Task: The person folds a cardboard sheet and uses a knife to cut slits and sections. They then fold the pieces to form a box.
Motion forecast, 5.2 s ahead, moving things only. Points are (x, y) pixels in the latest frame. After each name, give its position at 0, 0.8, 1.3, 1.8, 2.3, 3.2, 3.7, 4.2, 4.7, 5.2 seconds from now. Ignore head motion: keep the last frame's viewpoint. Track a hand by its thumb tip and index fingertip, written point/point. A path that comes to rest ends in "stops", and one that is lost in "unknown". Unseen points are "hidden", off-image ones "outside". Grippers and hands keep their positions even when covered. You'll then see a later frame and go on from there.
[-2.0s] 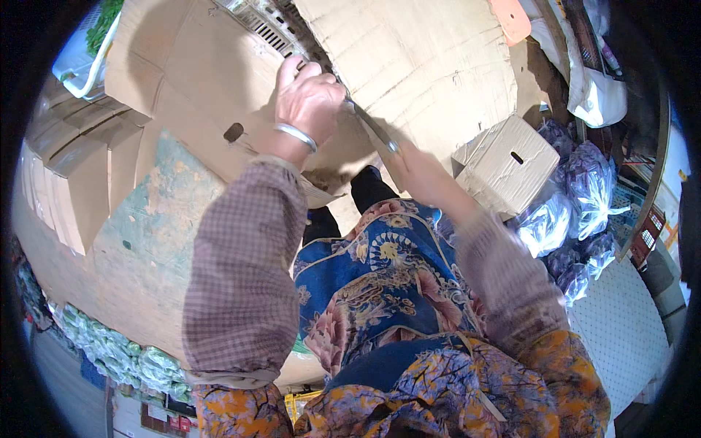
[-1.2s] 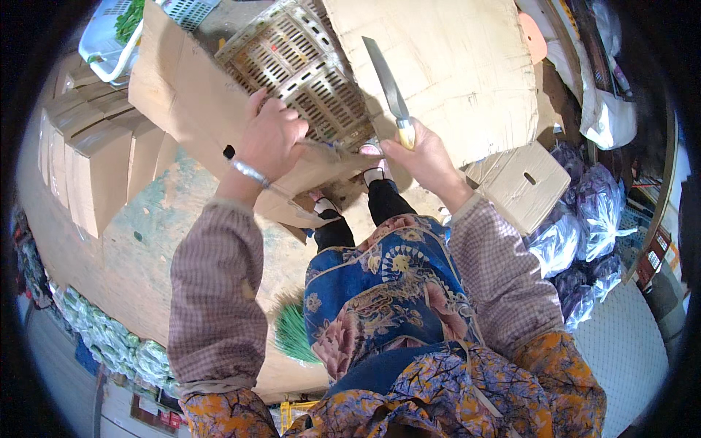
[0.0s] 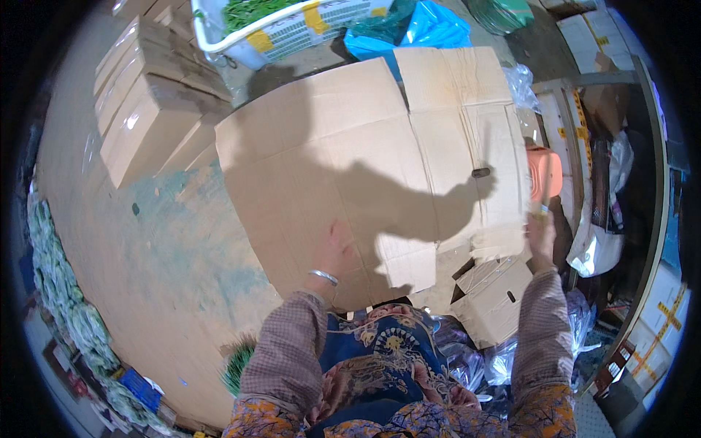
knife with yellow handle: (545, 192) (426, 186) (439, 265) (465, 256) (420, 180) (433, 170) (432, 167) (433, 160) (440, 232) hidden
large cardboard sheet with blue tape: (372, 181) (394, 170) (400, 182) (405, 188) (396, 168) (415, 167) (415, 172) (432, 180) (434, 208) (430, 264)
left hand: (352, 248)/(343, 222) (385, 199)/(374, 150) (382, 196)/(372, 147) (389, 195)/(374, 147) (386, 129)/(378, 103) (363, 109)/(340, 125) (391, 124)/(366, 124) (419, 207)/(405, 185) (406, 238)/(387, 217) (428, 286)/(424, 275)
right hand: (529, 215)/(534, 214) (431, 208)/(438, 208) (443, 288)/(448, 287) (449, 269)/(450, 270) (423, 203)/(429, 200) (426, 189)/(428, 187) (426, 188)/(430, 188) (419, 178)/(431, 184) (454, 259)/(461, 253) (457, 308)/(458, 301)

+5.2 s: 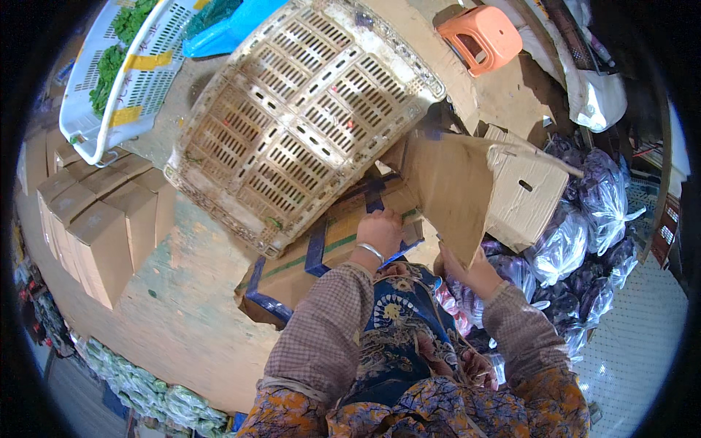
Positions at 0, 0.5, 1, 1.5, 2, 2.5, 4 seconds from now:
large cardboard sheet with blue tape: (394, 208) (405, 197) (400, 194) (397, 186) (400, 180) (405, 180) (403, 173)
left hand: (402, 235)/(393, 225) (400, 227)/(395, 220) (402, 222)/(395, 214) (390, 208)/(379, 199) (402, 202)/(389, 187) (410, 202)/(398, 192) (397, 201)/(386, 184)
right hand: (446, 249)/(444, 240) (435, 241)/(437, 225) (424, 226)/(427, 214) (422, 204)/(425, 194) (427, 206)/(431, 196) (438, 188)/(440, 181) (420, 191)/(423, 183)

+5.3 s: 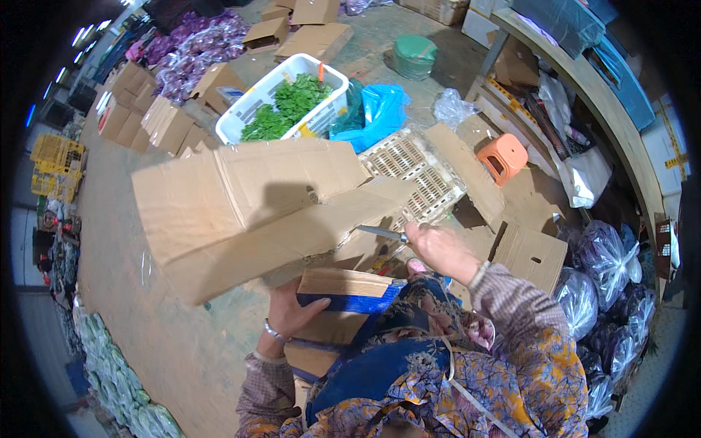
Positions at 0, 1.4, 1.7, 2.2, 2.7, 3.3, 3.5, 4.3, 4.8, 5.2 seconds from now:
knife with yellow handle: (386, 233) hidden (392, 200) (397, 212) (401, 222) (458, 189) (474, 206) (481, 204) (428, 203) (399, 236)
large cardboard sheet with blue tape: (301, 246) (347, 259) (338, 239) (369, 241) (378, 251) (371, 140) (368, 127) (396, 201) stops
narrow cardboard offcut with blue tape: hidden hidden hidden hidden (441, 155) (463, 131) (463, 131) (463, 131) hidden hidden
left hand: (327, 300)/(312, 273) (382, 247)/(371, 231) (376, 228)/(369, 215) (374, 215)/(368, 219) (369, 240)/(361, 235) (168, 248)/(177, 253) (185, 174)/(195, 164) (352, 347)/(351, 346) (407, 359)/(406, 359) (394, 397)/(396, 387)
right hand: (425, 245)/(423, 237) (407, 213)/(397, 205) (406, 202)/(405, 201) (401, 212)/(405, 214) (406, 226)/(407, 223) (451, 204)/(454, 207) (467, 220)/(470, 224) (477, 219)/(480, 221) (441, 221)/(447, 221) (420, 239)/(423, 234)

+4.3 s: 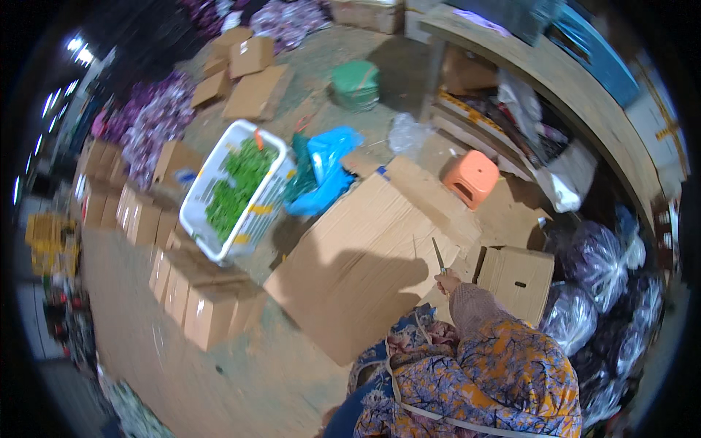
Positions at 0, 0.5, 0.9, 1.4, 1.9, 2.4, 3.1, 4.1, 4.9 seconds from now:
knife with yellow handle: (439, 258) (380, 275) (357, 312) (305, 365) (268, 400) (247, 427) hidden outside outside
left hand: (339, 404)/(339, 402) (388, 410)/(389, 408) outside unknown
right hand: (436, 276)/(441, 277) (396, 290)/(403, 288) (377, 311)/(379, 306) (308, 367)/(310, 366) (273, 393)/(272, 391) (256, 421)/(255, 419) outside outside outside

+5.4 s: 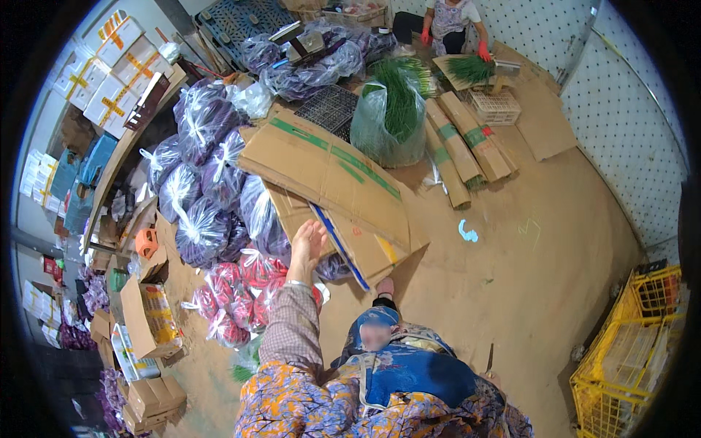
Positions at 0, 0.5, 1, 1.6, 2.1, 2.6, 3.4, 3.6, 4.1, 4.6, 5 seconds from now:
knife with yellow handle: (490, 361) (483, 314) (479, 328) (475, 332) (547, 259) (494, 369) (445, 400) (432, 406) (439, 404) (424, 391) (430, 375)
cardboard box with green tape: (329, 175) (323, 172) (332, 164) (361, 162) (435, 224) (448, 328) (406, 401) (389, 407) (379, 403) (384, 402) (412, 396)
left hand: (310, 225)/(311, 220) (290, 183)/(289, 185) (300, 158)/(299, 166) (365, 164)/(366, 169) (431, 213)/(434, 218) (459, 359)/(459, 356) (380, 422)/(388, 420) (371, 425)/(378, 422) (390, 426)/(386, 428) (383, 426)/(382, 428) (376, 425)/(372, 421)
right hand: (481, 374)/(483, 377) (475, 330)/(478, 332) (471, 345)/(473, 347) (467, 349)/(471, 352) (531, 285)/(548, 262) (490, 394)/(491, 381) (448, 422)/(452, 412) (442, 422)/(446, 411) (439, 416)/(446, 408) (439, 403)/(440, 399) (446, 390)/(448, 381)

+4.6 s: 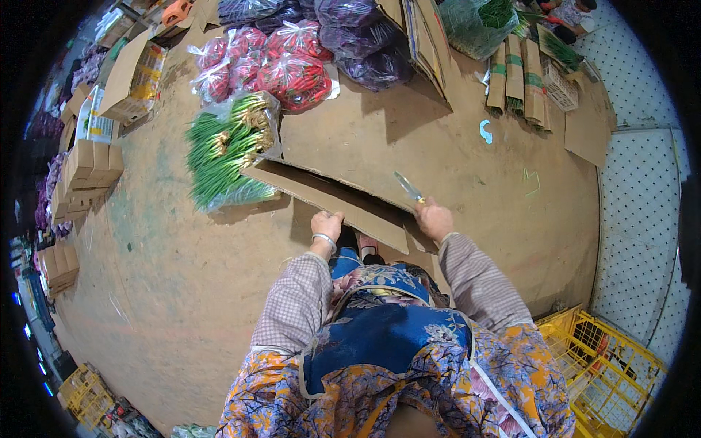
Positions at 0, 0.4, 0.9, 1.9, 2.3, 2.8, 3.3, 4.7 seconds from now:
knife with yellow handle: (411, 189) (455, 132) hidden hidden hidden hidden hidden hidden
cardboard box with green tape: (345, 199) (392, 197) (424, 172) (147, 369) (141, 360) (109, 307) (94, 282) (67, 207)
left hand: (339, 214)/(333, 221) (339, 195)/(333, 196) (311, 224)/(301, 209) (182, 413)/(176, 406) (181, 411)/(177, 405) (140, 366)/(138, 362) (113, 337)/(114, 334) (67, 255)/(65, 254)
right hand: (418, 215)/(421, 212) (460, 165)/(466, 158) (541, 136)/(543, 133) (144, 284)/(128, 258) (120, 267)/(118, 250) (101, 220)/(101, 207) (95, 208)/(94, 198) (82, 154)/(86, 148)

